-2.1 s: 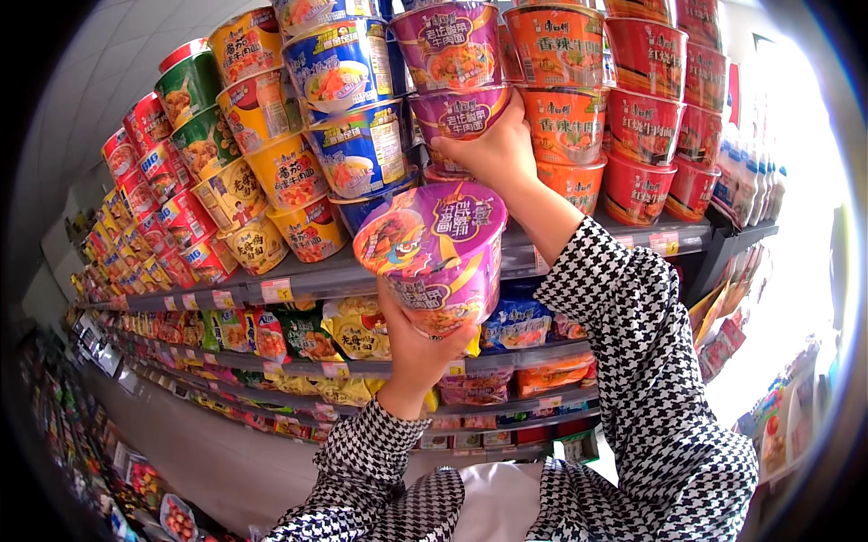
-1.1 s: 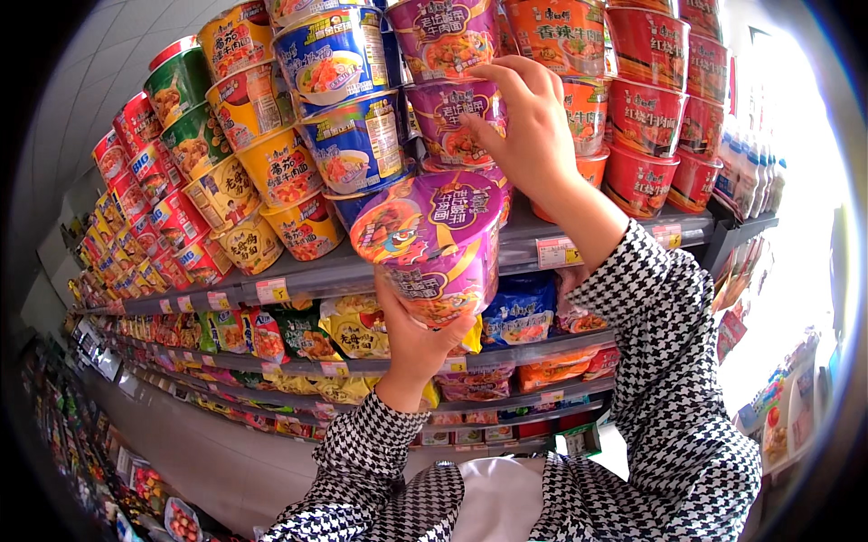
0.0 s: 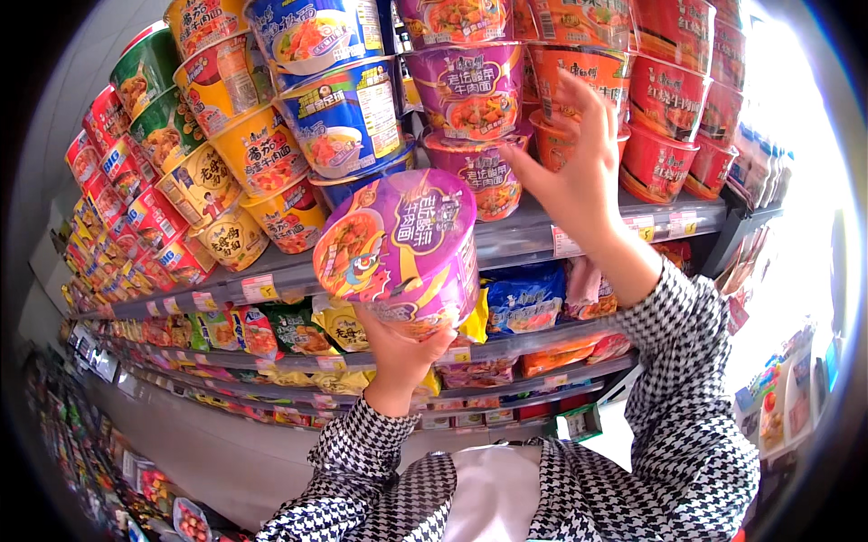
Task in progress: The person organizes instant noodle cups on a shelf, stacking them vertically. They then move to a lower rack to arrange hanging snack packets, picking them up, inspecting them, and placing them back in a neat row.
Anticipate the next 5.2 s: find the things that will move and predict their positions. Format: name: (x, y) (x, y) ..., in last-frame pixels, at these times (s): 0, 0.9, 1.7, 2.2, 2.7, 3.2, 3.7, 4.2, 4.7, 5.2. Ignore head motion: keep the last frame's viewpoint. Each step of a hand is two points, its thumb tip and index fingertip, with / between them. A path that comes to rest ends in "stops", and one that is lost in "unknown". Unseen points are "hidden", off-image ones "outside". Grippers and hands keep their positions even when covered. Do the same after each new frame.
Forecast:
purple instant noodle cup: (400, 255) (416, 234) (422, 214) (461, 165) (467, 160) (467, 158) (460, 158) (450, 170) (447, 177) (445, 184)
purple instant noodle cup: (456, 16) (456, 16) (456, 16) (442, 4) (443, 4) (441, 2) outside outside stops
purple instant noodle cup: (481, 176) (489, 168) (503, 182) stops
left hand: (454, 325)/(369, 262) (470, 306)/(377, 238) (474, 291)/(381, 219) (518, 238)/(397, 151) (523, 227)/(405, 149) (522, 227)/(404, 146) (516, 228)/(401, 145) (508, 237)/(398, 159) (502, 244)/(393, 168) (498, 251)/(387, 177)
right hand: (504, 149)/(564, 74) (454, 176)/(506, 128) (514, 132)/(530, 76) outside outside outside outside (493, 60)/(484, 31) (502, 49)/(490, 39) (509, 47)/(494, 35)

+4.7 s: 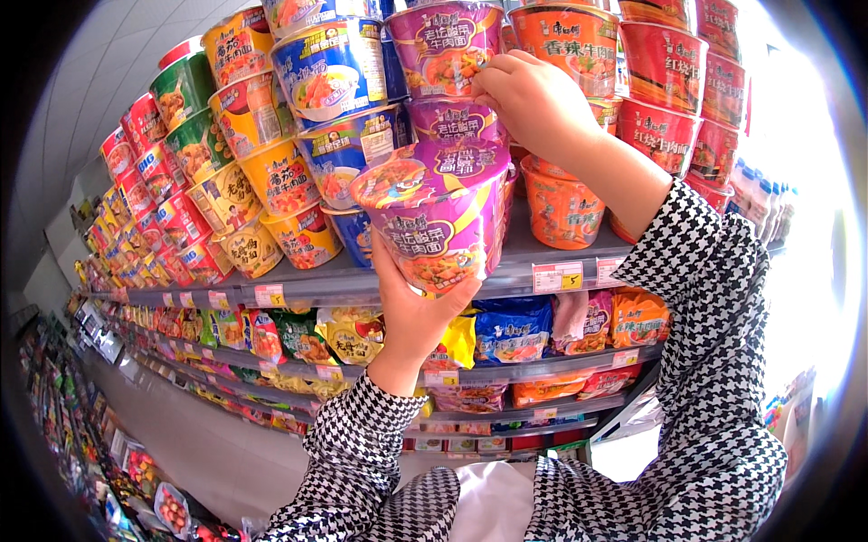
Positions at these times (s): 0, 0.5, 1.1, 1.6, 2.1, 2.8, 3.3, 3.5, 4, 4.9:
purple instant noodle cup: (434, 217) (433, 222) (414, 227) (408, 230) (400, 232) (390, 238) (384, 248) (381, 247) (406, 221) (451, 153)
purple instant noodle cup: (456, 122) (456, 122) (456, 122) (456, 122) (470, 130) (465, 127) (467, 123) (467, 109) (473, 57) (459, 33)
purple instant noodle cup: (446, 50) (446, 50) (446, 50) (446, 50) (446, 50) (449, 46) (451, 35) (450, 14) outside outside
left hand: (477, 278)/(391, 205) (474, 283)/(386, 213) (463, 291)/(369, 221) (454, 295)/(365, 231) (446, 297)/(357, 230) (436, 309)/(353, 232) (430, 319)/(347, 236) (428, 317)/(347, 237) (454, 278)/(363, 203) (495, 190)/(393, 141)
right hand: (494, 98)/(483, 88) (499, 96)/(486, 86) (506, 100)/(493, 91) (482, 150)/(529, 85) (453, 164)/(530, 117) (438, 153)/(541, 94) (442, 142)/(549, 85) (438, 128)/(552, 69) (442, 80)/(559, 32) (423, 52)/(540, 9)

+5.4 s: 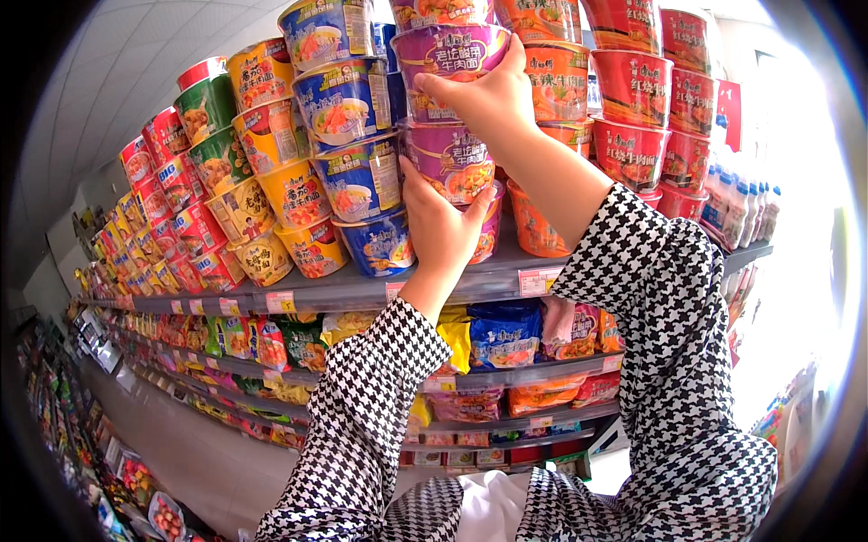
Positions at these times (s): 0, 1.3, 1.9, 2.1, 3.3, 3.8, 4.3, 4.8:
purple instant noodle cup: (452, 70) (445, 81) (444, 80) (445, 81) (445, 85) (443, 118) stops
left hand: (495, 190)/(401, 160) (473, 192)/(410, 154) (461, 160)/(403, 103) (447, 128)/(399, 81) (446, 132)/(405, 93) (434, 147)/(399, 105) (452, 346)/(441, 302) (523, 381)/(523, 354)
right hand: (423, 87)/(516, 50) (414, 96)/(505, 54) (416, 97)/(506, 54) (418, 99)/(503, 51) (461, 138)/(492, 88) (484, 147)/(506, 95) (597, 339)/(601, 325) (567, 330)/(584, 306)

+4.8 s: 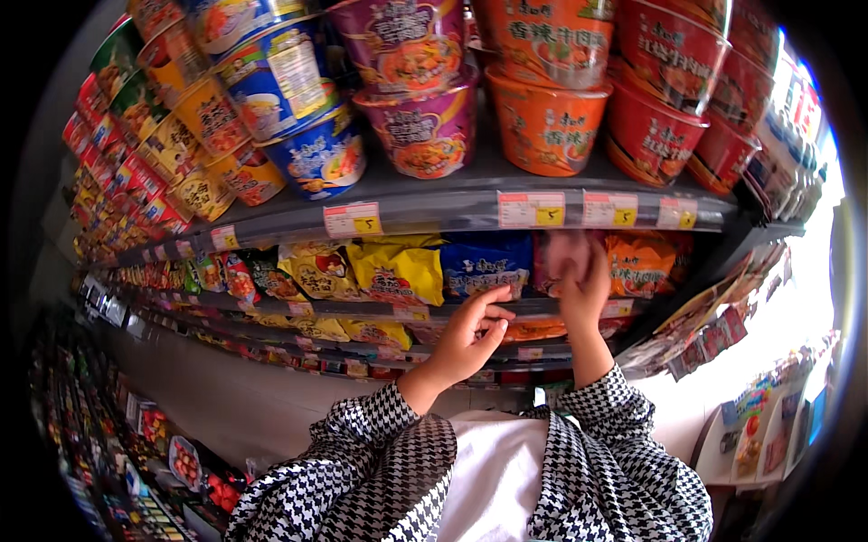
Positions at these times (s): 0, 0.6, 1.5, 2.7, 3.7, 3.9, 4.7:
pink cloth: (567, 255) (445, 306) (430, 255) (717, 382) (563, 325) (628, 327) (570, 364)
left hand: (506, 325)/(509, 290) (438, 320)/(433, 288) (439, 282)/(434, 243) (650, 400)/(668, 381) (465, 379)/(473, 363) (464, 378)/(473, 365) (495, 390)/(505, 379)
right hand: (567, 262)/(590, 235) (467, 376)/(447, 359) (477, 380)/(460, 368) (693, 382)/(702, 357) (573, 337)/(568, 320) (625, 334)/(645, 313) (569, 375)/(567, 359)

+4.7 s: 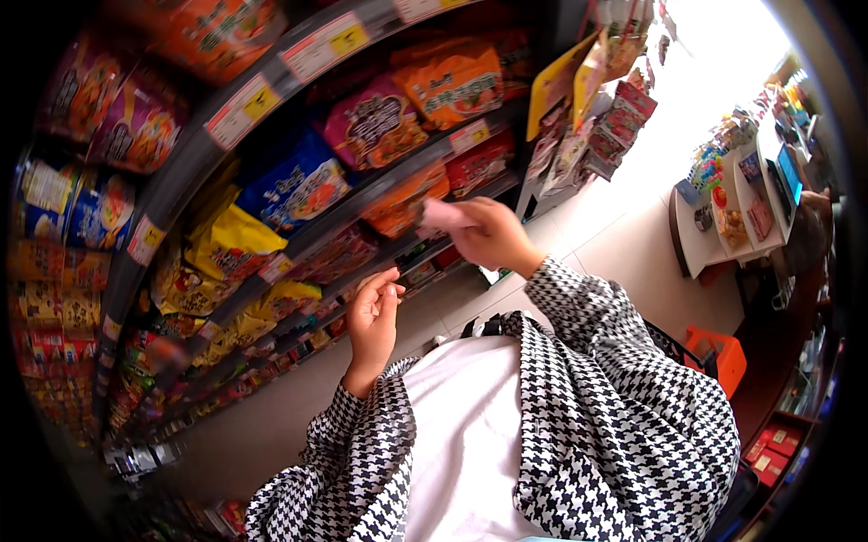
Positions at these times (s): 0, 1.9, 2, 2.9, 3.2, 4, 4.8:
pink cloth: (442, 218) (553, 124) (575, 119) outside outside (710, 83) (659, 51)
clear snack packet with purple header: hidden hidden hidden hidden hidden (673, 32) (656, 10)
left hand: (392, 288)/(396, 271) (517, 155)/(511, 142) (514, 153)/(506, 141) (609, 115)/(609, 97) (607, 108)/(606, 90) (619, 111)/(616, 93) (666, 64)/(643, 44)
right hand: (465, 229)/(451, 214) (580, 132)/(564, 110) (594, 126)/(581, 103) outside outside (716, 84)/(706, 65) (673, 61)/(666, 52)

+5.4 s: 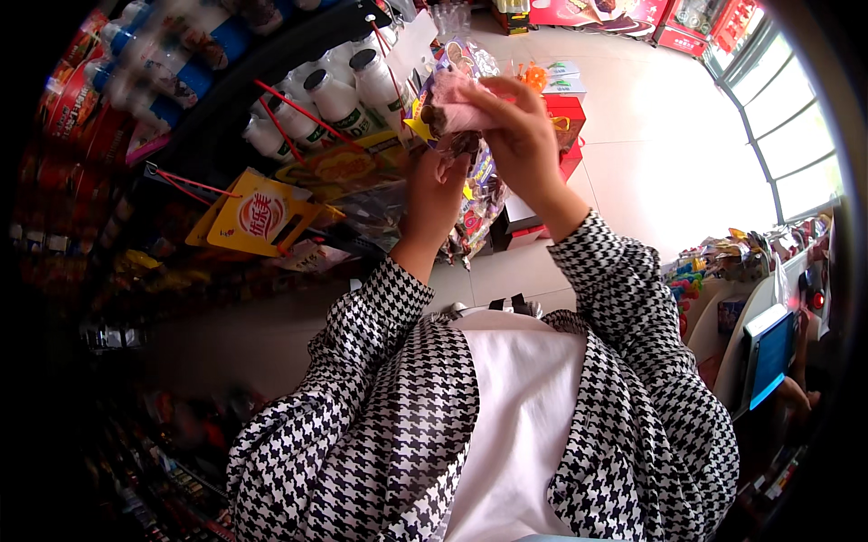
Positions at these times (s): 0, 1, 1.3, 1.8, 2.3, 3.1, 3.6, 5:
pink cloth: (457, 106) (458, 117) (458, 160) (362, 123) (442, 187) (440, 182) (409, 207) (422, 186)
clear snack packet with purple header: (454, 129) (430, 125) (386, 141) (372, 164) (362, 160) (347, 164) stops
clear snack packet with purple header: hidden hidden (437, 183) (437, 183) (437, 183) (405, 197) stops
left hand: (465, 159)/(458, 136) (442, 183)/(438, 159) (387, 187)/(383, 169) (371, 196)/(379, 176) (354, 201)/(361, 190) (398, 223)/(371, 210) (396, 223)/(395, 212) (394, 220)/(404, 211)
right hand: (493, 127)/(465, 97) (498, 139)/(469, 114) (494, 160)/(461, 150) (400, 117)/(365, 119) (472, 180)/(445, 182) (455, 193)/(439, 177) (428, 207)/(405, 206) (445, 196)/(421, 186)

